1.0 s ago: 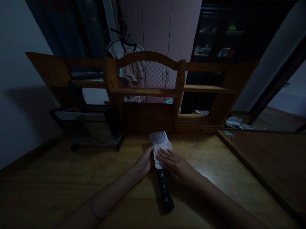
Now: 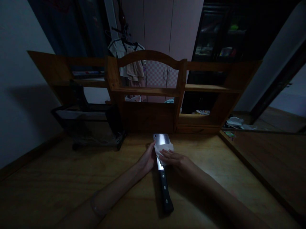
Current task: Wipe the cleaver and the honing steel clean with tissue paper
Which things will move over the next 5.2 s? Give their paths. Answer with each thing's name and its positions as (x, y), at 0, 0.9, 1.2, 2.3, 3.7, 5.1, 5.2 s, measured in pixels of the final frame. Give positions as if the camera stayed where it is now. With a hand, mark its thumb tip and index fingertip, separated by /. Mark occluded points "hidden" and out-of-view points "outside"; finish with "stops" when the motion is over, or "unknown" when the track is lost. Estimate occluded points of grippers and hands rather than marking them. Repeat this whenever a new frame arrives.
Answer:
white tissue paper: (164, 152) (165, 151) (160, 157) (161, 158) (169, 156) (175, 165) (181, 160)
right hand: (172, 164)/(160, 157) (173, 163)/(161, 154) (171, 169)/(157, 163) (170, 170)/(156, 166) (174, 167)/(167, 164) (183, 169)/(178, 173) (187, 161)/(184, 164)

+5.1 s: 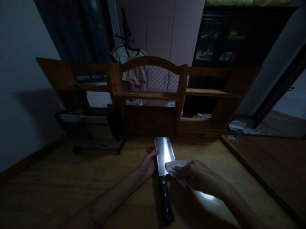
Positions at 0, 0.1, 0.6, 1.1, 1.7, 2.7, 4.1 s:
steel cleaver with black handle: (164, 170) (164, 170) (164, 171) (164, 170) (165, 170) (164, 170) (171, 183)
white tissue paper: (176, 170) (183, 165) (161, 165) (168, 167) (183, 162) (162, 157) (177, 153)
left hand: (161, 151)/(163, 149) (161, 151)/(164, 149) (160, 151)/(165, 154) (160, 152)/(163, 149) (160, 151)/(163, 149) (156, 147)/(165, 149) (173, 177)/(176, 158)
right hand: (184, 176)/(179, 180) (188, 167)/(185, 170) (170, 178)/(156, 173) (176, 179)/(164, 178) (183, 173)/(179, 175) (170, 171)/(157, 161) (179, 161)/(173, 152)

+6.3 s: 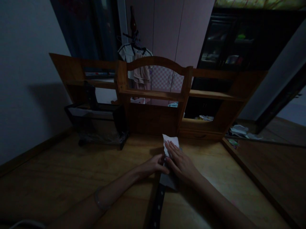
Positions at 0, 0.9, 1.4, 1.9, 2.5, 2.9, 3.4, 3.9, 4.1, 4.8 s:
steel cleaver with black handle: (166, 179) (166, 181) (165, 178) (165, 178) (165, 180) (163, 172) (164, 172) (163, 172) (164, 173) (169, 181)
white tissue paper: (171, 144) (170, 145) (174, 145) (176, 146) (170, 148) (165, 149) (176, 145) (169, 147) (177, 145) (173, 145)
left hand: (169, 174)/(173, 159) (170, 174)/(174, 162) (168, 171)/(173, 155) (168, 171)/(174, 155) (169, 173)/(172, 159) (165, 166)/(169, 155) (166, 166)/(171, 150) (167, 162)/(170, 151) (168, 160)/(171, 150) (170, 166)/(174, 157)

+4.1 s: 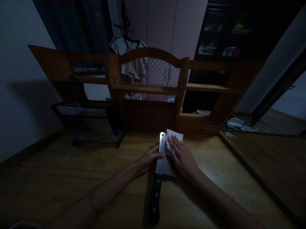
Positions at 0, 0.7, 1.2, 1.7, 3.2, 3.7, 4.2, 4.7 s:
steel cleaver with black handle: (162, 169) (167, 176) (167, 175) (165, 165) stops
white tissue paper: (174, 140) (170, 140) (167, 141) (164, 146) (167, 151) (171, 143) (174, 147) (178, 145)
left hand: (166, 155)/(168, 145) (168, 162)/(171, 153) (167, 162)/(169, 153) (166, 159)/(168, 147) (160, 146)/(165, 143) (162, 150)/(165, 141) (162, 151)/(166, 142) (164, 151)/(165, 142)
right hand: (170, 152)/(169, 138) (166, 153)/(168, 138) (166, 156)/(163, 141) (166, 159)/(160, 150) (172, 157)/(164, 151) (174, 149)/(174, 140) (175, 150)/(172, 149) (177, 147)/(175, 148)

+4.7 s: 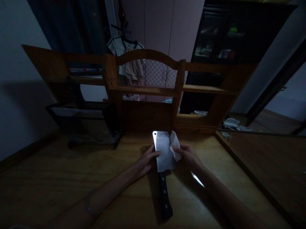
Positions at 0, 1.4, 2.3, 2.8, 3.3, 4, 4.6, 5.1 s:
steel cleaver with black handle: (164, 166) (153, 155) (153, 149) stops
white tissue paper: (175, 146) (169, 147) (152, 166) (151, 165) (162, 188) (153, 162) (162, 178) (156, 158)
left hand: (162, 152)/(163, 143) (151, 141)/(152, 135) (152, 144)/(151, 137) (151, 144)/(150, 138) (152, 146)/(150, 139) (153, 148)/(153, 141) stops
right hand: (175, 147)/(172, 148) (177, 144)/(169, 142) (163, 169)/(152, 156) (163, 173)/(147, 158) (174, 188)/(157, 195) (160, 172)/(150, 159) (170, 182)/(161, 186) (163, 164)/(155, 157)

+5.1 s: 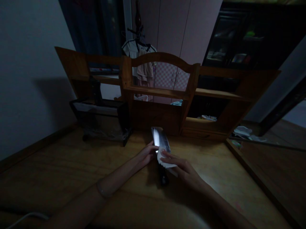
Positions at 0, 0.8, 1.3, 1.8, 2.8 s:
white tissue paper: (165, 160) (176, 184) (163, 161) (170, 183) (168, 179)
right hand: (172, 166)/(164, 158) (184, 176)/(182, 185) (170, 172)/(160, 166) (180, 176)/(172, 184) (180, 176)/(176, 186)

